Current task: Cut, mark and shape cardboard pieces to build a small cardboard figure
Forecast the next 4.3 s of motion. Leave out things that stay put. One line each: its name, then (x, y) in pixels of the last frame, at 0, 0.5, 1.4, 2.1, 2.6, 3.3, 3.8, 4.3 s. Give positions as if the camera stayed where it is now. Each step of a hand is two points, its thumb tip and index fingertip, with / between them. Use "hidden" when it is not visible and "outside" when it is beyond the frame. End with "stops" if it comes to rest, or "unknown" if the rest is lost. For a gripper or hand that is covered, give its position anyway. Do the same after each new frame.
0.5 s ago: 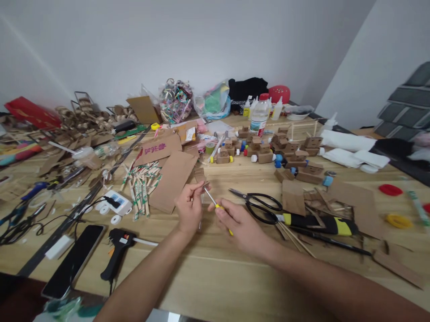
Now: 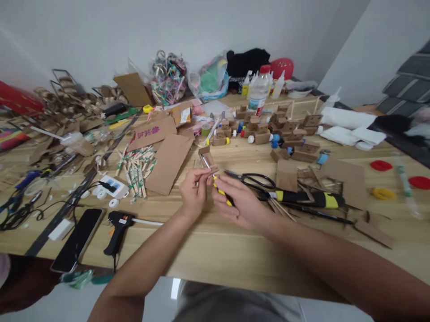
yellow and black screwdriver: (216, 180) (216, 183) (216, 187) (218, 187) (213, 193) (213, 192) (213, 192) (216, 185)
small folded cardboard strip: (208, 161) (210, 161) (214, 164) (213, 168) (204, 174) stops
left hand: (205, 174)/(209, 174) (208, 174)/(211, 177) (211, 177)/(213, 178) (205, 173)/(202, 170) (201, 165)/(203, 161) (198, 164)/(203, 161) (197, 164)/(202, 161) (208, 169)/(212, 174)
right hand: (206, 180)/(210, 187) (205, 181)/(210, 194) (208, 180)/(212, 196) (207, 185)/(211, 196) (205, 190)/(205, 195) (205, 189)/(204, 194) (204, 191)/(203, 194) (208, 185)/(213, 191)

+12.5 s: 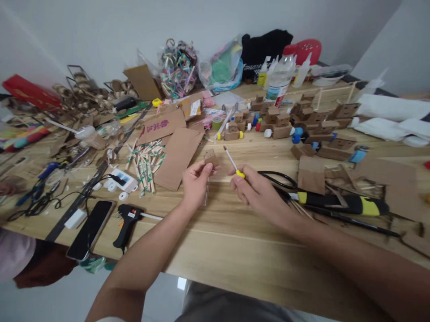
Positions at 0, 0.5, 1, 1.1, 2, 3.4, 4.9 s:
yellow and black screwdriver: (240, 174) (229, 188) (228, 188) (228, 189) stops
small folded cardboard strip: (211, 162) (209, 159) (207, 156) (207, 156) (206, 155) (203, 156) (212, 158)
left hand: (218, 161)/(215, 164) (215, 160)/(213, 158) (212, 161)/(211, 158) (212, 161)/(211, 158) (211, 160)/(212, 160) (206, 160)/(208, 160) (215, 165)/(215, 164)
right hand: (230, 176)/(229, 179) (219, 188)/(222, 197) (218, 188)/(221, 196) (217, 188)/(221, 197) (216, 189)/(219, 196) (215, 181)/(218, 192) (211, 188)/(222, 198)

